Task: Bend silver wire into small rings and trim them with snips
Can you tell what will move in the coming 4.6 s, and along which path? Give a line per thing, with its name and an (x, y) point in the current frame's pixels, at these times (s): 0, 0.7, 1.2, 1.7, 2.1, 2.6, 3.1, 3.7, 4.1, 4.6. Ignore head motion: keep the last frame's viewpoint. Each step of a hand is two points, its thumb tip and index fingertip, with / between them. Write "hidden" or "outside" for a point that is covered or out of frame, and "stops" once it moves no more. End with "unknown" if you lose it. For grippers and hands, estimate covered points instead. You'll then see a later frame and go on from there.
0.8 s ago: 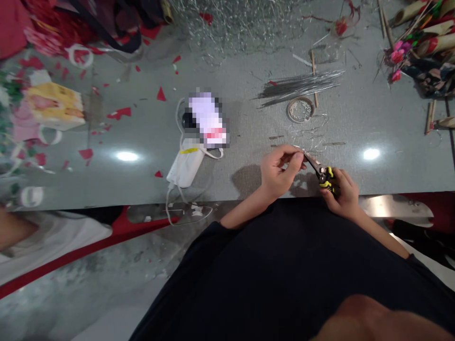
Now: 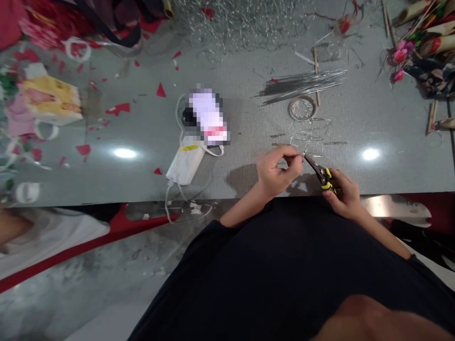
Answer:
yellow and black pliers: (323, 175) (323, 177) (322, 179) (322, 179) (322, 179) (322, 178) (320, 177) (336, 169) (335, 161) (342, 157)
looped thin silver wire piece: (311, 138) (312, 140) (311, 140) (310, 140) (310, 141) (309, 140) (308, 139) (301, 137) (301, 138) (304, 146)
left hand: (302, 158)/(298, 161) (299, 160)/(296, 165) (299, 160)/(296, 164) (301, 161)/(296, 164) (300, 161)/(296, 164) (298, 160)/(293, 162) (301, 155)/(288, 161) (288, 140)/(281, 152) (285, 138)/(280, 152) (302, 149)/(288, 158)
right hand: (320, 192)/(321, 173) (320, 193)/(319, 176) (319, 195)/(318, 175) (318, 195)/(317, 176) (318, 196)/(316, 177) (318, 193)/(318, 175) (316, 193)/(316, 174) (331, 183)/(338, 165) (333, 172)/(341, 152) (303, 152)/(297, 149)

